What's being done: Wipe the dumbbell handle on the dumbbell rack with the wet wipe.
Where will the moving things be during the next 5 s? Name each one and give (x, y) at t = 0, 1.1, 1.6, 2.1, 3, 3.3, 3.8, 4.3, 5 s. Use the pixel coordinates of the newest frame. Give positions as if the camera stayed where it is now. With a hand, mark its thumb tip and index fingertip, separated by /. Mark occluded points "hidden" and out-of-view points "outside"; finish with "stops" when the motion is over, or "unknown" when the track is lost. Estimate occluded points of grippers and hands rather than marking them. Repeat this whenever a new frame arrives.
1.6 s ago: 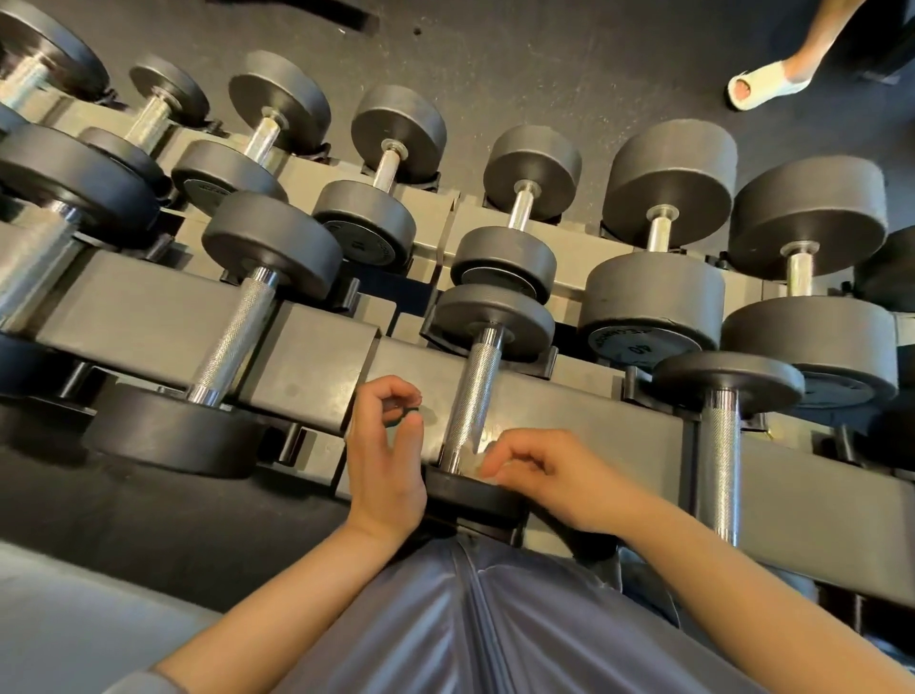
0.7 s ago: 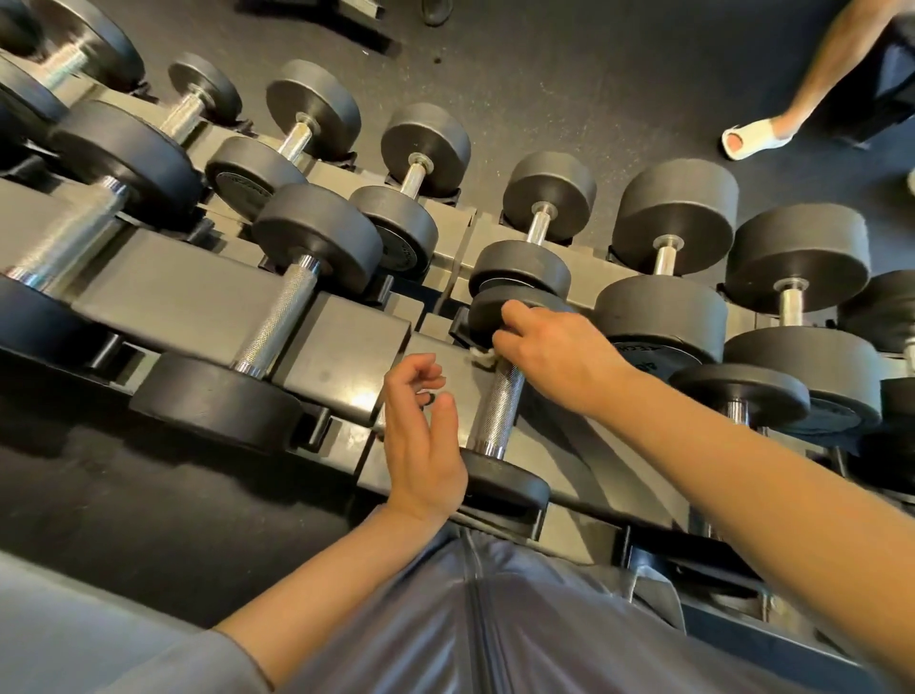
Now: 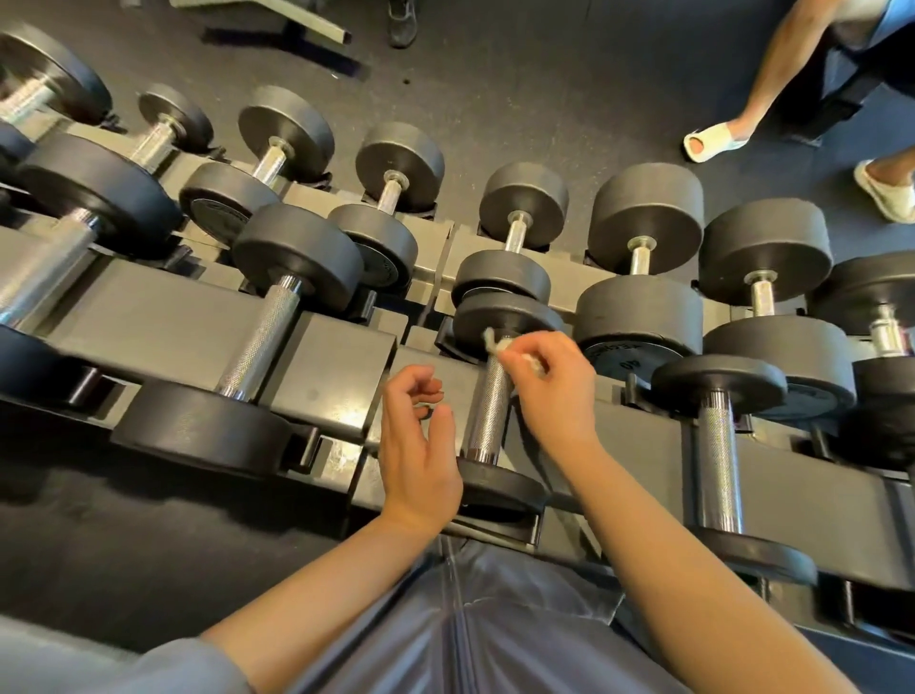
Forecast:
small crumpled white wet wipe: (506, 349) (516, 417) (479, 372) hidden hidden (471, 359) (460, 363) (479, 428) (476, 400)
left hand: (442, 402)/(439, 369) (444, 403)/(447, 377) (472, 418)/(471, 421) (483, 496)/(460, 455) (490, 510)/(454, 460) (451, 507)/(454, 468) (461, 516)/(464, 478) (458, 520)/(477, 466) (462, 515)/(473, 464)
right hand: (501, 355)/(500, 357) (517, 429)/(506, 404) (489, 370)/(490, 361) (469, 445)/(459, 445) (473, 411)/(463, 408) (496, 375)/(490, 367) (498, 383)/(483, 374) (482, 427)/(471, 423) (502, 392)/(496, 390)

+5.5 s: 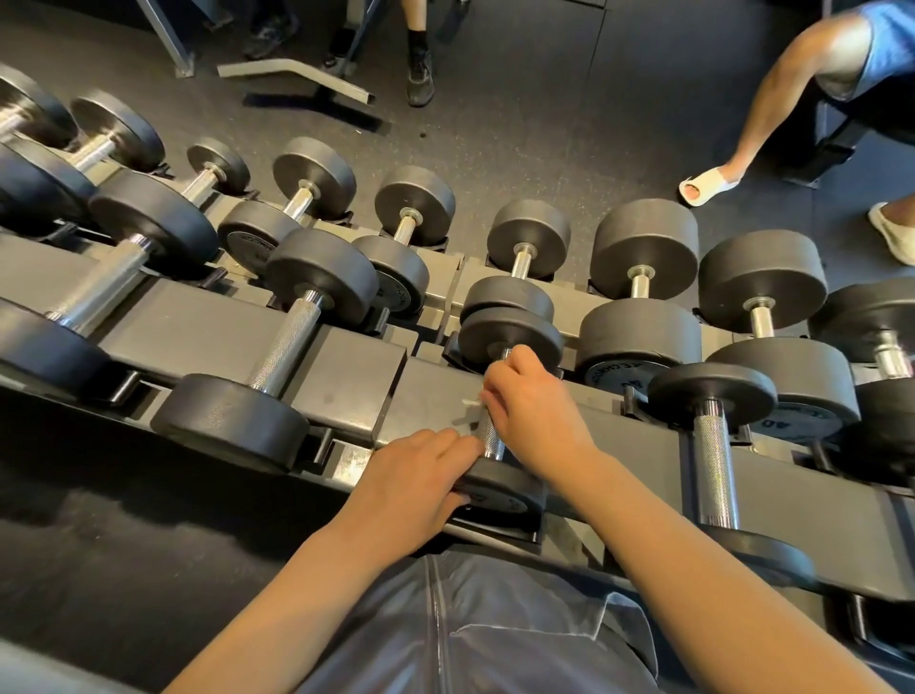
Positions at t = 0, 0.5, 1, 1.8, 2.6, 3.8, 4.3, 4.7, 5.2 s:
small crumpled white wet wipe: (476, 411) (483, 430) (491, 450) (482, 438) hidden (487, 365) (349, 305) (297, 286) (329, 306)
left hand: (465, 512)/(472, 464) (469, 514)/(478, 460) (468, 509)/(473, 461) (475, 486)/(461, 460) (453, 506)/(458, 465) (444, 517)/(437, 429) (271, 395)/(259, 356) (272, 445)/(276, 399) (263, 450)/(273, 398)
right hand: (484, 390)/(484, 380) (488, 444)/(478, 438) (495, 440)/(489, 439) (484, 426)/(475, 425) (511, 377)/(495, 363) (498, 357)/(487, 353) (363, 285)/(352, 278) (306, 314)/(297, 289) (332, 316)/(322, 311)

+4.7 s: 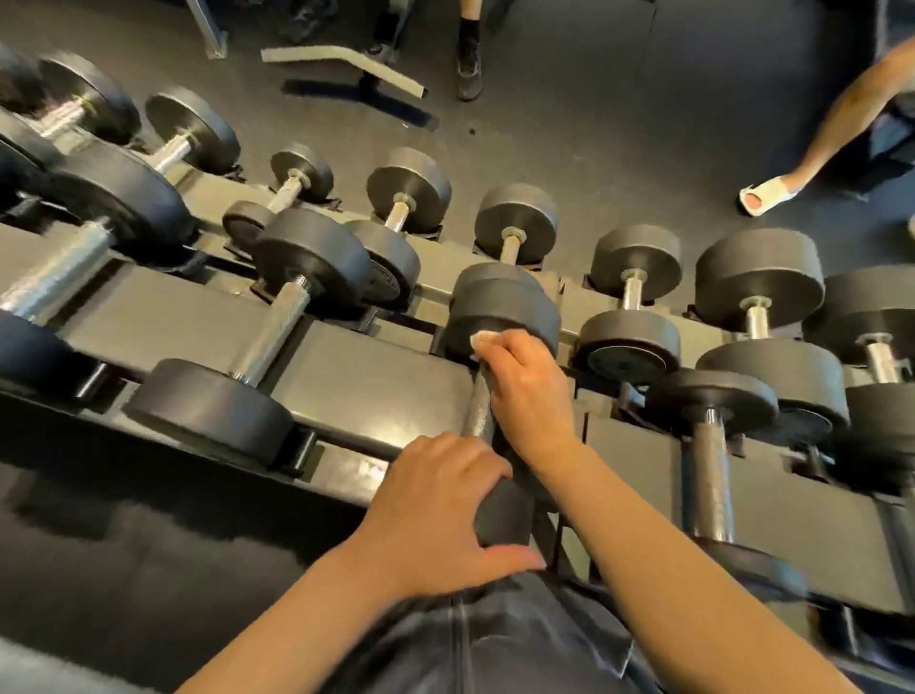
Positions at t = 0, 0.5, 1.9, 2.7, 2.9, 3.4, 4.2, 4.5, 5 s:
small crumpled white wet wipe: (482, 339) (517, 362) (492, 346) (472, 350) (467, 351) (494, 342) (514, 350) (501, 352) (497, 358)
right hand: (489, 370)/(483, 343) (515, 371)/(514, 370) (527, 411)/(506, 364) (463, 368)/(446, 353) (493, 397)/(480, 368) (509, 360)/(511, 346) (515, 352)/(523, 349) (514, 362)/(511, 349) (506, 370)/(495, 347)

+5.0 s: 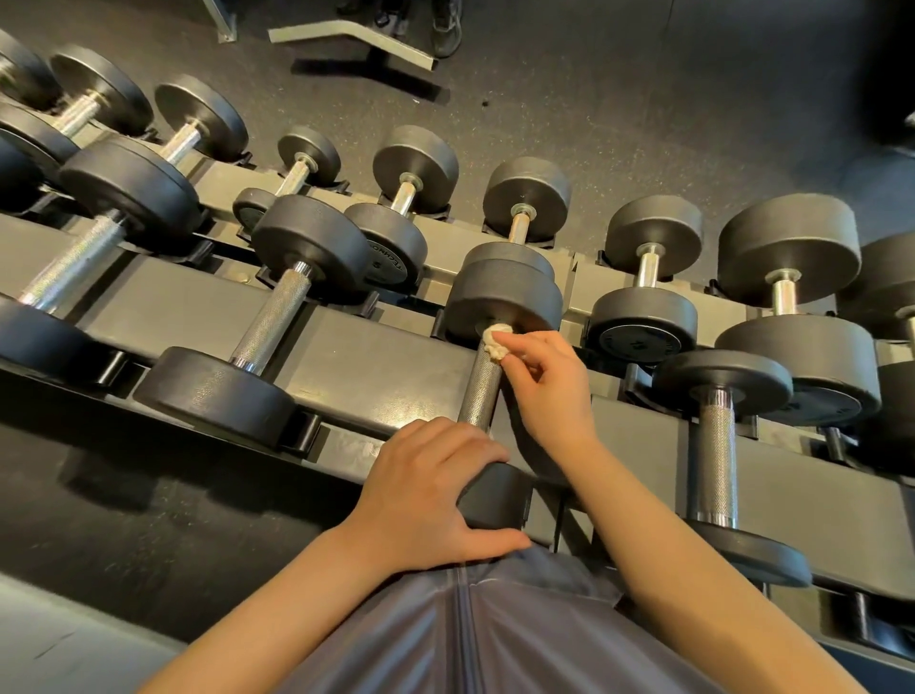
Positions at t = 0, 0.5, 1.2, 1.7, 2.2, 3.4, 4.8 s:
small crumpled white wet wipe: (496, 341) (470, 376) (467, 389) (439, 438) (495, 465) (457, 407) (467, 434)
left hand: (536, 534)/(508, 459) (461, 414)/(452, 406) (408, 405)/(425, 406) (412, 405)/(432, 405) (407, 409)/(425, 414) (393, 413)/(405, 421) (417, 413)/(426, 431)
right hand: (506, 353)/(494, 330) (476, 377)/(477, 374) (469, 380)/(454, 370) (439, 424)/(441, 439) (491, 459)/(484, 467) (462, 411)/(460, 409) (469, 432)/(463, 428)

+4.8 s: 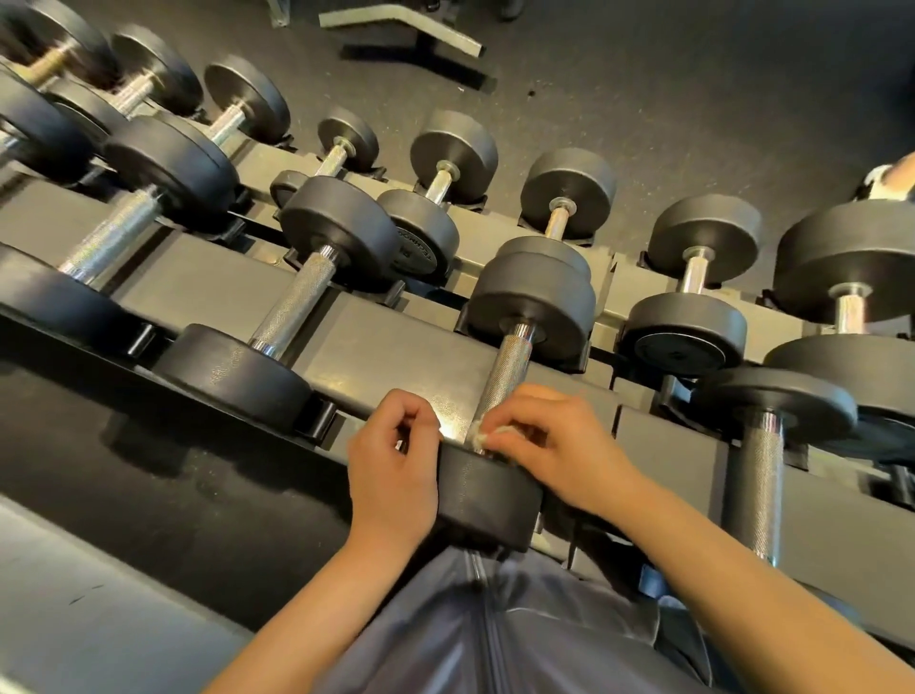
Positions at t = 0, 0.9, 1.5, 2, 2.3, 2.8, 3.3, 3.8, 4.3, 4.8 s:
small crumpled white wet wipe: (483, 436) (498, 334) (510, 329) (523, 343) (522, 385) (536, 356) (505, 438) (539, 342) (546, 334) (531, 351)
left hand: (431, 410)/(439, 430) (467, 559)/(458, 441) (479, 524)/(465, 448) (468, 526)/(452, 448) (465, 536)/(466, 433) (463, 529)/(477, 447) (475, 532)/(477, 443) (481, 529)/(484, 445) stops
right hand: (485, 435)/(479, 430) (518, 368)/(519, 353) (540, 379)/(536, 356) (528, 344)/(526, 341) (518, 391)/(521, 390) (535, 359)/(535, 343) (506, 433)/(509, 436) (553, 335)/(554, 340) (538, 346)/(548, 343) (534, 343)/(539, 353)

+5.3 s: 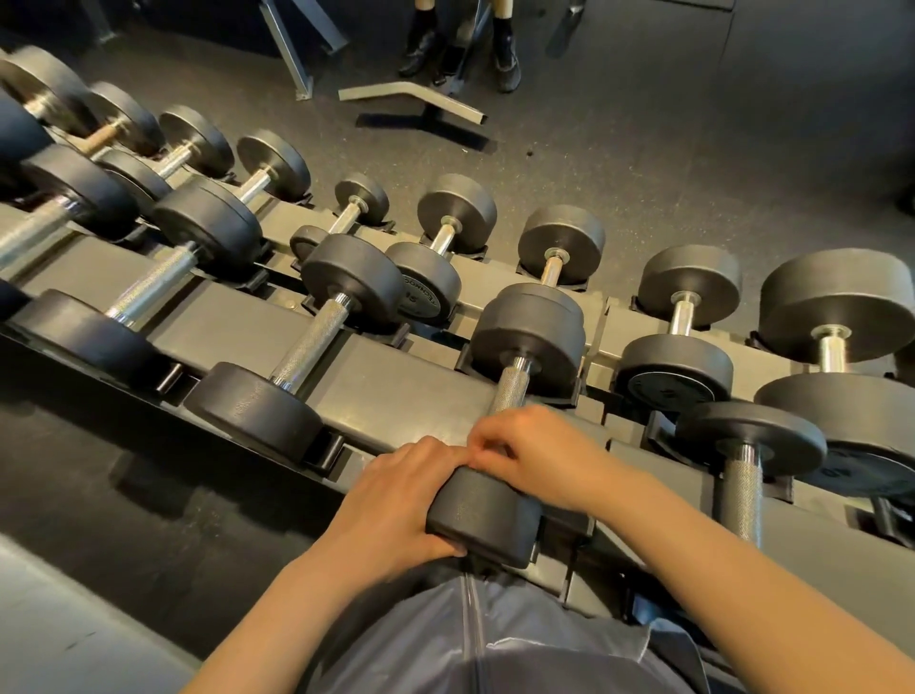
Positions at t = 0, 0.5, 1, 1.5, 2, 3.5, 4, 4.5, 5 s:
small crumpled white wet wipe: (500, 405) (477, 422) (485, 430) (493, 439) (502, 448) (415, 365) (331, 295) (345, 297) (345, 299)
left hand: (475, 554)/(482, 459) (477, 547)/(443, 453) (480, 544)/(444, 455) (483, 540)/(446, 450) (482, 543)/(457, 451) (370, 453)/(347, 395) (294, 382)/(278, 391) (297, 403)/(280, 390) (294, 385)/(278, 392)
right hand: (462, 456)/(465, 457) (479, 396)/(478, 397) (502, 378)/(487, 362) (485, 390)/(474, 385) (510, 456)/(502, 456) (427, 353)/(419, 356) (365, 349)/(343, 302) (347, 306)/(349, 299) (318, 309)/(312, 290)

